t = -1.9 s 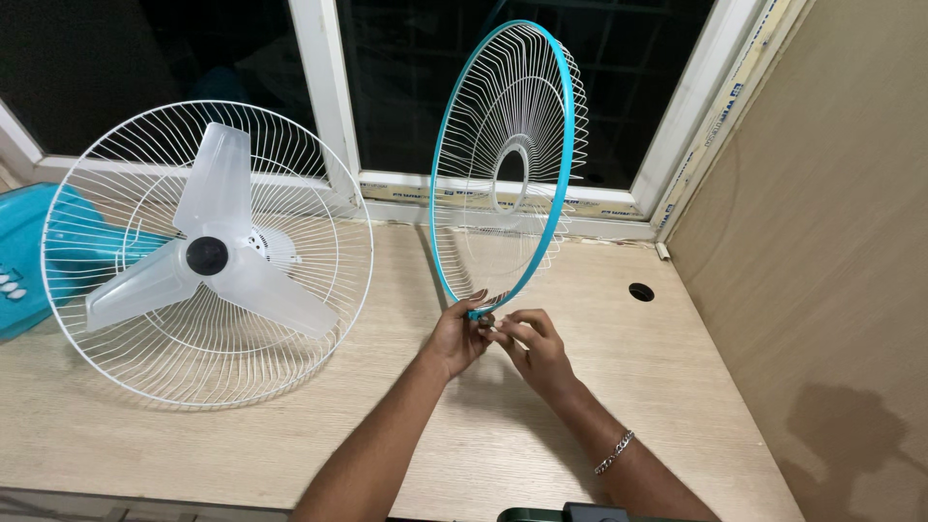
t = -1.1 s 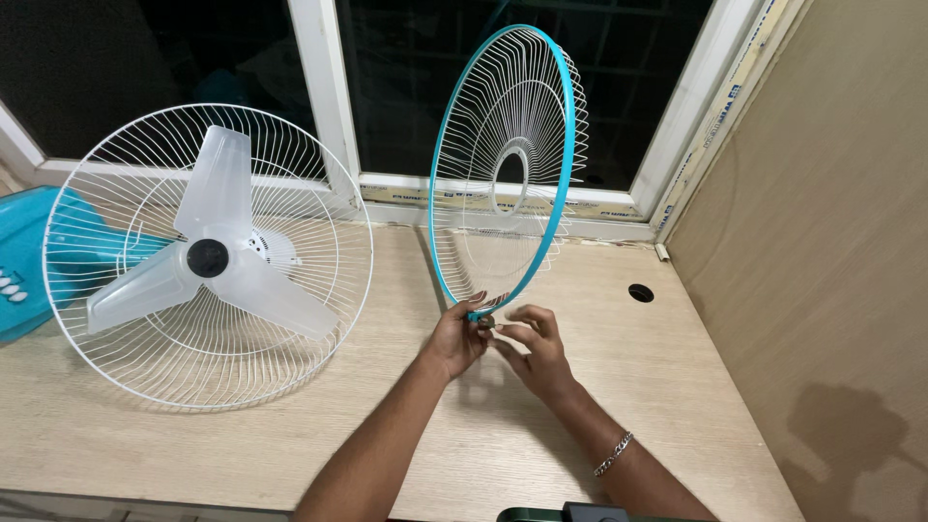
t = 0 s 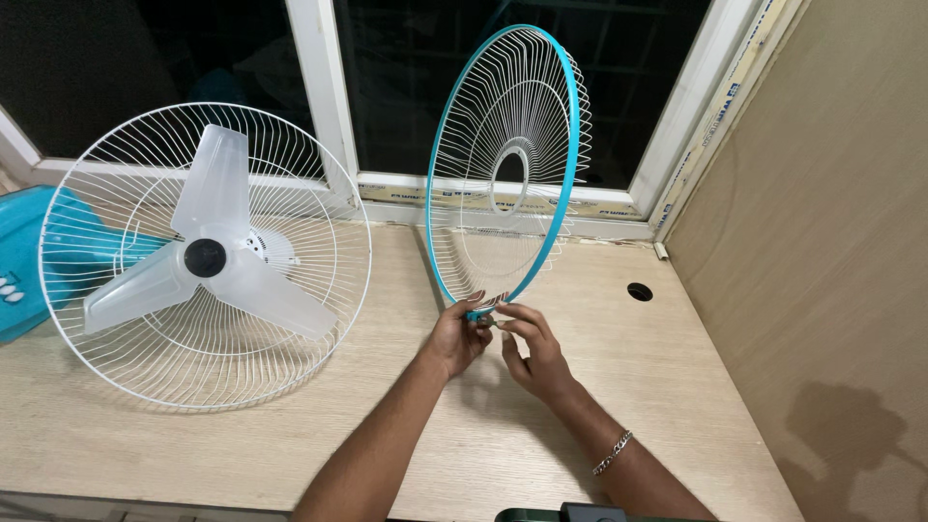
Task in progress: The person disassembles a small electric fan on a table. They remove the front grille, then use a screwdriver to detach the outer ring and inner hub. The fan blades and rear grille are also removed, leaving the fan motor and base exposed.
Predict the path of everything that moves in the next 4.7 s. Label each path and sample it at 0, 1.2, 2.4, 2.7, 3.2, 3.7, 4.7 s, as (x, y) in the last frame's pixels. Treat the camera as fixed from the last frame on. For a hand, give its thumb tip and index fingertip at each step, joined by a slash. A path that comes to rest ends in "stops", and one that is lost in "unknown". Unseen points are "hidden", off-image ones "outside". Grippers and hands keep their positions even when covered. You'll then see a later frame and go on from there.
white wire front grille: (509, 178) (517, 209) (523, 204) (524, 203) (521, 211) (554, 269) (554, 269)
teal plastic outer ring: (503, 171) (524, 204) (527, 199) (528, 200) (528, 203) (533, 213) (532, 218)
green-handled screwdriver: (502, 323) hidden (595, 320) (600, 326) (531, 333) (535, 329) (553, 323)
left hand: (478, 297)/(489, 297) (477, 313)/(467, 296) (472, 311)/(460, 293) (479, 307)/(462, 289) (487, 307)/(470, 294) (482, 305)/(478, 337) (504, 333)/(512, 314)
right hand: (502, 336)/(506, 321) (473, 518)/(455, 492) (566, 329)/(575, 317) (571, 332)/(569, 333) (507, 331)/(516, 319) (524, 333)/(523, 320) (540, 325)/(541, 312)

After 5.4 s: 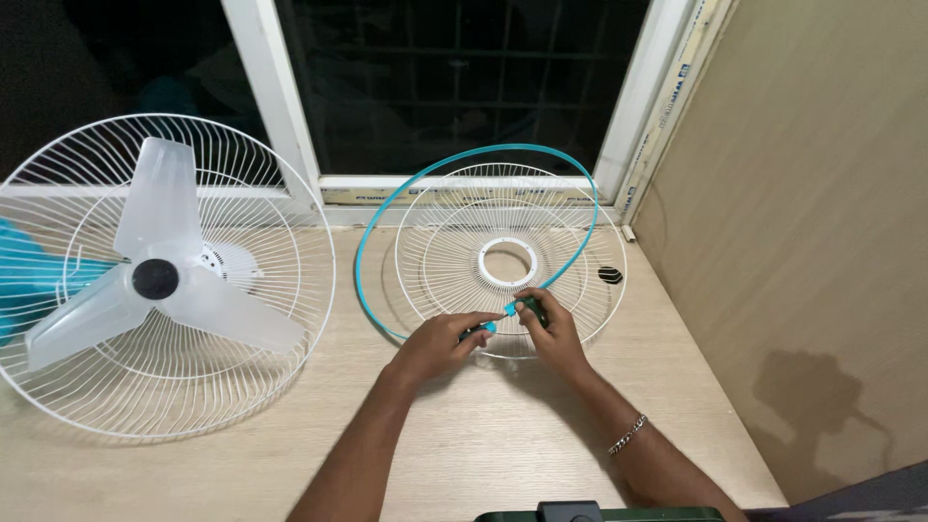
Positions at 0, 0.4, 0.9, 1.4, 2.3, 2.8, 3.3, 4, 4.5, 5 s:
teal plastic outer ring: (477, 244) (469, 256) (465, 279) (464, 282) (456, 284) (448, 289) (436, 286) (415, 287) (370, 293) (367, 294)
green-handled screwdriver: (535, 309) (545, 302) (541, 306) (539, 308) (536, 312) (529, 317) (586, 289) (621, 322) (644, 343) (644, 343)
left hand: (489, 339)/(501, 316) (506, 331)/(508, 319) (504, 324)/(505, 319) (504, 326)/(504, 320) (507, 327)/(504, 318) (503, 325)/(501, 304) (494, 317)/(489, 303) (466, 315)/(464, 302) (449, 306)/(440, 294) (448, 308)/(442, 295)
right hand: (520, 309)/(517, 299) (530, 303)/(527, 293) (525, 305)/(523, 297) (524, 308)/(520, 299) (526, 315)/(519, 299) (517, 320)/(509, 299) (574, 279)/(573, 254) (616, 325)/(625, 314) (555, 332)/(555, 325) (550, 329)/(558, 328)

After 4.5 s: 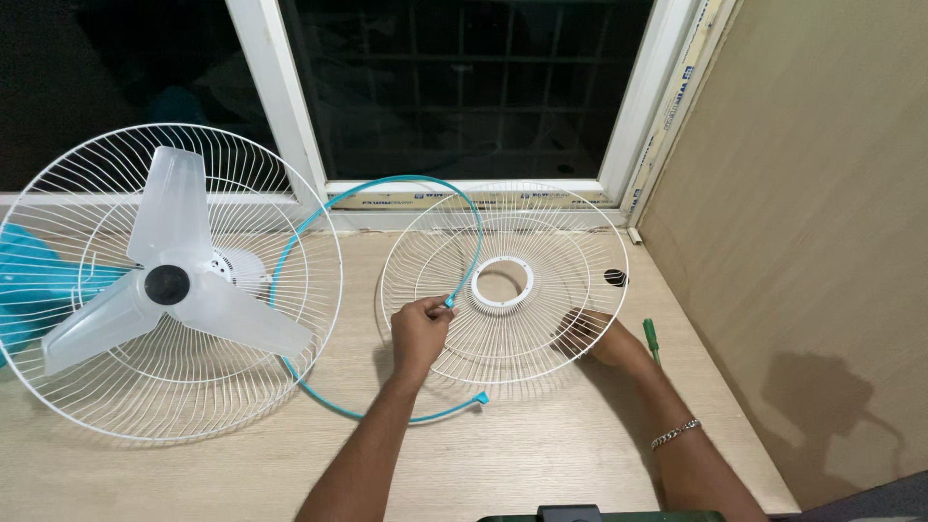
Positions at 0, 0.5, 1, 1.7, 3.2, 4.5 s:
teal plastic outer ring: (377, 297) (373, 298) (371, 299) (420, 283) (420, 301) (420, 301)
small metal screw: hidden hidden hidden (470, 310) hidden (491, 305)
left hand: (455, 310)/(446, 298) (454, 312)/(449, 299) (462, 311)/(454, 296) (485, 318)/(478, 302) (514, 331)/(499, 320) (490, 317)/(487, 310)
right hand: (561, 335)/(561, 329) (556, 333)/(564, 332) (640, 299)/(649, 295) (505, 291)/(503, 305) (521, 294)/(539, 301) (509, 305)/(527, 306)

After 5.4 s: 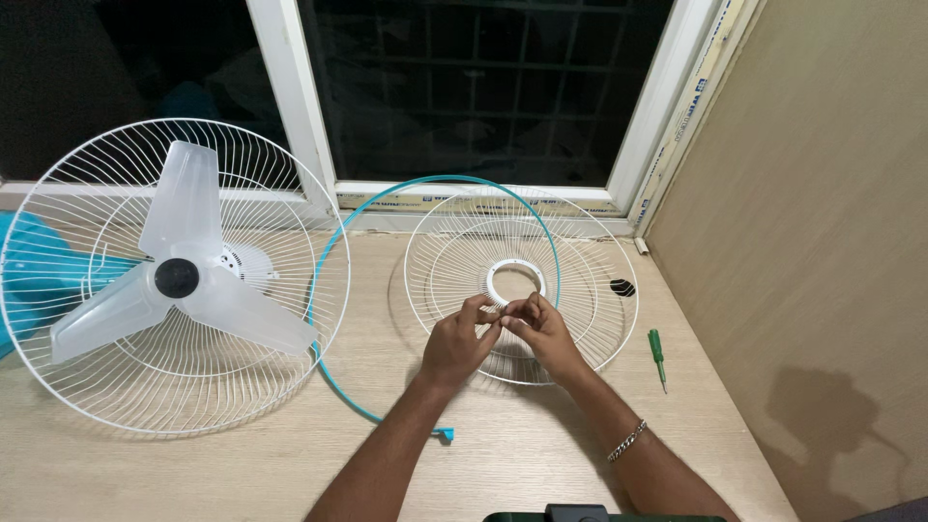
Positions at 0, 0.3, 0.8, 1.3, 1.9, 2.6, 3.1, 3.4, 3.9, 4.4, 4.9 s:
left hand: (499, 324)/(488, 299) (506, 326)/(502, 294) (511, 301)/(511, 286) (514, 309)/(516, 301) (511, 313)/(507, 305) (508, 308)/(503, 300) (507, 306)/(502, 298) (505, 306)/(500, 296) (503, 304)/(498, 295) (493, 289)/(491, 283) (517, 334)/(518, 324)
right hand: (508, 319)/(516, 313) (516, 310)/(526, 308) (513, 306)/(522, 298) (509, 310)/(516, 305) (507, 319)/(506, 308) (507, 320)/(499, 299) (505, 315)/(499, 292) (504, 316)/(500, 290) (503, 317)/(497, 281) (509, 308)/(503, 283) (561, 275)/(556, 267)

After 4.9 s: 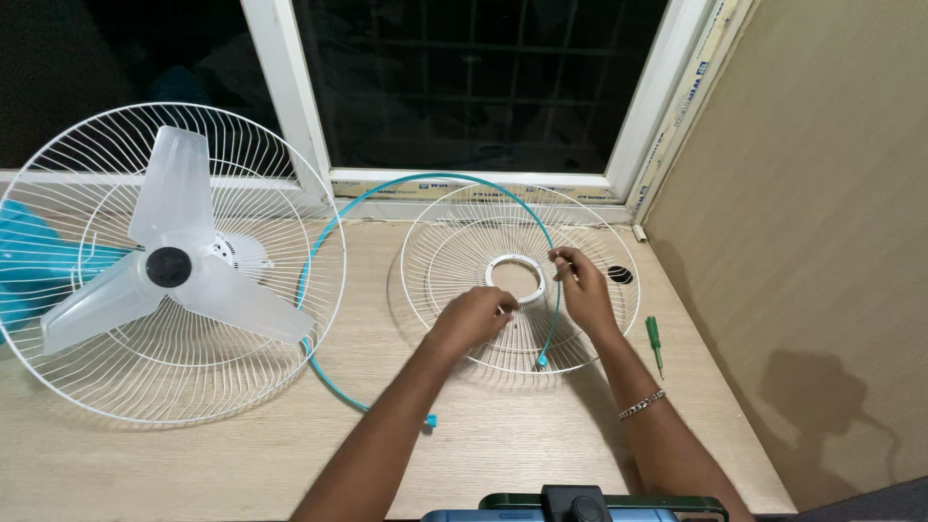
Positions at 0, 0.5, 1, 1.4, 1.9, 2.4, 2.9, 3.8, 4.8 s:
left hand: (513, 319)/(514, 310) (516, 325)/(509, 322) (514, 319)/(506, 324) (501, 279)/(499, 278) (490, 282)/(490, 270) stops
right hand: (557, 260)/(552, 253) (532, 286)/(525, 276) (530, 287)/(524, 280) (513, 277)/(508, 262) (503, 286)/(498, 278) (508, 285)/(506, 277) (507, 287)/(503, 283) (503, 287)/(498, 284) (503, 288)/(495, 285)

